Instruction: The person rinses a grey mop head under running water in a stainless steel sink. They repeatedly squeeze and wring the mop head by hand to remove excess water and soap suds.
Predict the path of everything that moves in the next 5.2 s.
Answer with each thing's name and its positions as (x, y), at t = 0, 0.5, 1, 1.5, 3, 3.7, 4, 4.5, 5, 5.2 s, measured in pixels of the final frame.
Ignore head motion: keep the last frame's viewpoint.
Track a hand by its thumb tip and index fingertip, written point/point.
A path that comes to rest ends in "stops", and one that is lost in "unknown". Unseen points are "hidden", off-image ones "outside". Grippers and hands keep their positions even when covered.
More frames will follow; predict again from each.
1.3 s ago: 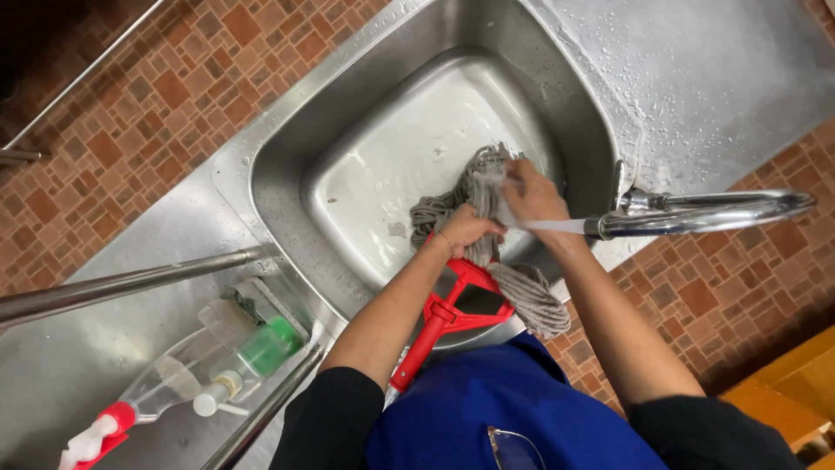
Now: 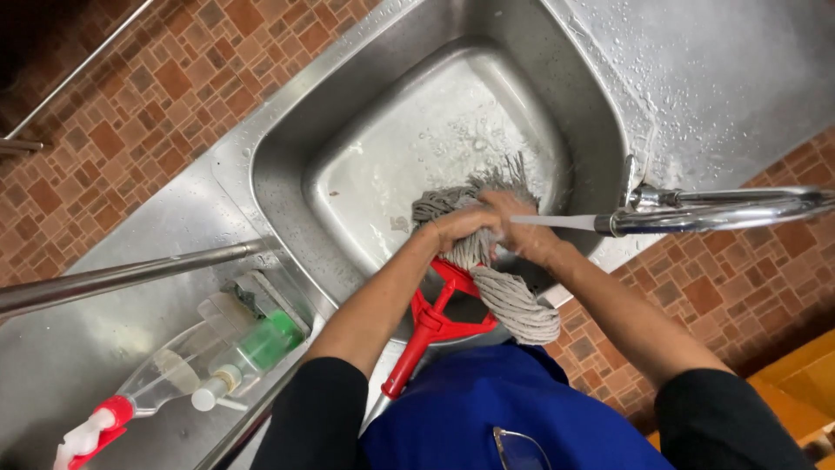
grey string mop head with red holder: (470, 253) (467, 255) (460, 264) (459, 261) (457, 260) (457, 274) (458, 272) (456, 273) stops
left hand: (504, 233)/(503, 242) (489, 262)/(460, 252) (468, 255)/(456, 247) (492, 287)/(495, 212) (480, 227)/(483, 220) (490, 249)/(482, 258) (497, 248)/(490, 255) (494, 248)/(489, 246) (485, 200)/(476, 202) (501, 216)/(499, 227)
right hand: (488, 238)/(479, 195) (494, 254)/(501, 247) (484, 266)/(491, 266) (484, 265)/(484, 246) (525, 188)/(462, 205) (438, 199)/(467, 197) (426, 206)/(454, 193) (457, 186)/(472, 194) (481, 176)/(493, 185) (466, 175)/(481, 186)

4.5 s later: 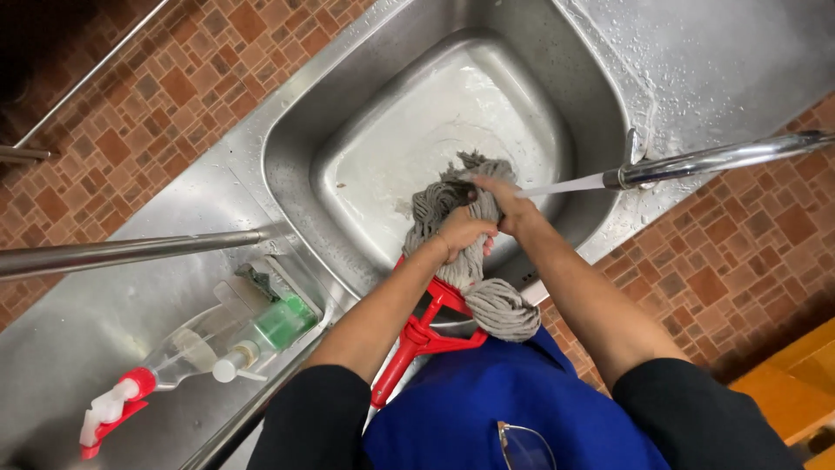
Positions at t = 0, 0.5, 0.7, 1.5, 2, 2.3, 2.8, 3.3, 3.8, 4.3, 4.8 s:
left hand: (499, 232)/(494, 231) (490, 182)/(480, 188) (505, 199)/(504, 211) (489, 229)/(480, 233) (492, 237)/(485, 235) (499, 231)/(492, 219) (448, 217)/(444, 218) (457, 213)/(462, 216) (480, 218)/(477, 225) (483, 216)/(491, 223) (467, 167)/(487, 182)
right hand: (461, 172)/(475, 183) (484, 165)/(495, 175) (470, 162)/(484, 174) (440, 172)/(466, 175) (424, 186)/(447, 188) (439, 180)/(465, 184) (527, 199)/(515, 208) (487, 183)/(462, 220) (416, 175)/(459, 161) (451, 197)/(467, 186) (471, 191)/(478, 194)

